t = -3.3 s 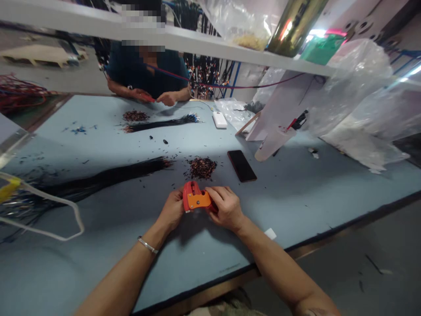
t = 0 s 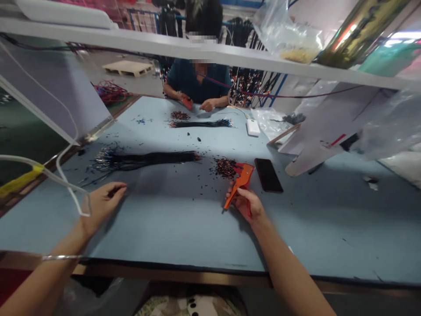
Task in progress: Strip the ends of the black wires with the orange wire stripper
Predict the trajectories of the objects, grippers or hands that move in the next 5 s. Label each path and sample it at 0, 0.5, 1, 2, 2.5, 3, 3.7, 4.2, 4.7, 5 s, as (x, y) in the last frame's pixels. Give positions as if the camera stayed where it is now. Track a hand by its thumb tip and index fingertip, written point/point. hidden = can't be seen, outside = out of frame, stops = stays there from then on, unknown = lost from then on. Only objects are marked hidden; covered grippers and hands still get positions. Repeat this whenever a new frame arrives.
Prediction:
single black wire: (113, 191) (138, 167) hidden hidden hidden hidden hidden hidden hidden hidden
single black wire: hidden hidden hidden hidden hidden (106, 174) (92, 170) (105, 180) (118, 191) (126, 198)
left hand: (125, 186)/(126, 186) (123, 168)/(124, 165) (150, 156)/(152, 149) (152, 157)/(153, 157) (109, 170)/(110, 169) (98, 175)/(100, 177) (58, 176)/(63, 174) unknown

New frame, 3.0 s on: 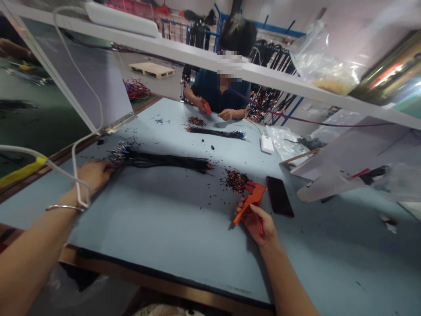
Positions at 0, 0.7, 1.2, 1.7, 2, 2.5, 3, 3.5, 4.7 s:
orange and red wire stripper: (253, 198) (253, 199) (253, 200) (253, 199) (253, 199) (254, 199) (245, 200) (243, 200) (227, 205)
single black wire: (120, 166) (108, 160) (118, 172) (128, 185) (135, 194) (136, 194) (163, 201) (166, 202) (168, 202)
left hand: (113, 166)/(113, 168) (77, 161)/(81, 159) unknown
right hand: (249, 205)/(245, 200) (249, 204)/(245, 200) (249, 205)/(245, 201) (250, 205)/(245, 200) (250, 205)/(246, 201) (249, 205)/(246, 201) (243, 212)/(236, 203) (242, 214)/(233, 205) (237, 215)/(235, 198)

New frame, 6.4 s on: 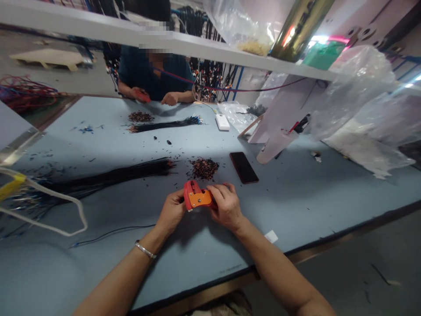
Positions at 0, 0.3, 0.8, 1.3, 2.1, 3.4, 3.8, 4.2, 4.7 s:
orange and red wire stripper: (199, 197) (199, 197) (199, 193) (198, 192) (214, 181) (203, 194) (213, 179) (220, 185) (200, 191)
single black wire: (130, 227) (131, 227) (130, 226) (129, 225) (125, 229) (111, 262) (115, 257) (124, 248) (117, 253)
left hand: (201, 198)/(200, 196) (202, 198)/(201, 196) (200, 197)/(201, 194) (200, 195)/(199, 195) (185, 189)/(188, 187) (165, 179)/(167, 177) stops
right hand: (207, 201)/(206, 188) (207, 202)/(205, 190) (210, 199)/(207, 194) (209, 197)/(207, 194) (216, 189)/(216, 181) (217, 184)/(210, 182) (222, 168)/(220, 169) (222, 170)/(222, 173) (206, 177)/(207, 178)

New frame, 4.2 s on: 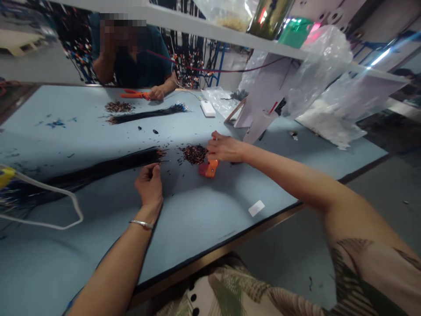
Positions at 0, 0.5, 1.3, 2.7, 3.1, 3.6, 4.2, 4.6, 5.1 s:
orange and red wire stripper: (210, 168) (192, 176) (203, 159) (242, 174) (228, 164) (215, 160) (246, 167) (235, 168) (222, 185)
single black wire: (123, 235) (116, 241) (116, 241) (123, 232) (122, 231) (115, 243) (114, 244) (119, 239) (118, 233)
right hand: (211, 153)/(211, 157) (196, 161)/(197, 162) (206, 150)/(208, 152) (255, 176)/(255, 174) (240, 167)/(239, 165) (221, 169)/(222, 164) (235, 175)/(233, 165) (224, 182)/(221, 170) (217, 191)/(211, 181)

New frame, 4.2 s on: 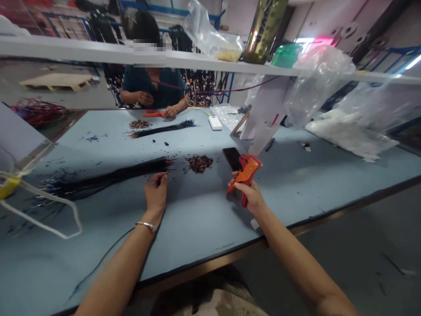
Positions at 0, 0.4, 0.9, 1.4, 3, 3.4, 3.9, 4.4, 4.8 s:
orange and red wire stripper: (246, 175) (236, 176) (222, 192) (241, 185) (245, 177) (238, 176) (226, 184) (224, 191) (228, 162)
single black wire: (122, 239) (126, 234) (125, 228) hidden (201, 199) (201, 198) (201, 196) (193, 186) (154, 203)
left hand: (166, 175)/(167, 174) (166, 175)/(168, 173) (168, 175)/(168, 175) (190, 191)/(194, 188) (197, 200)/(199, 202) unknown
right hand: (235, 182)/(234, 173) (224, 189)/(222, 178) (216, 198)/(212, 188) (230, 184)/(227, 177) (233, 176)/(231, 173) (230, 176)/(230, 173) (226, 182)/(226, 174) (219, 189)/(220, 180) (214, 171)/(213, 170)

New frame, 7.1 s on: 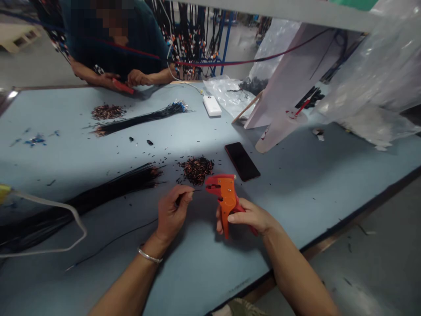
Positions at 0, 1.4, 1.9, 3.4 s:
left hand: (191, 192)/(194, 192) (196, 196)/(198, 196) (197, 197)/(199, 199) (197, 197)/(199, 200)

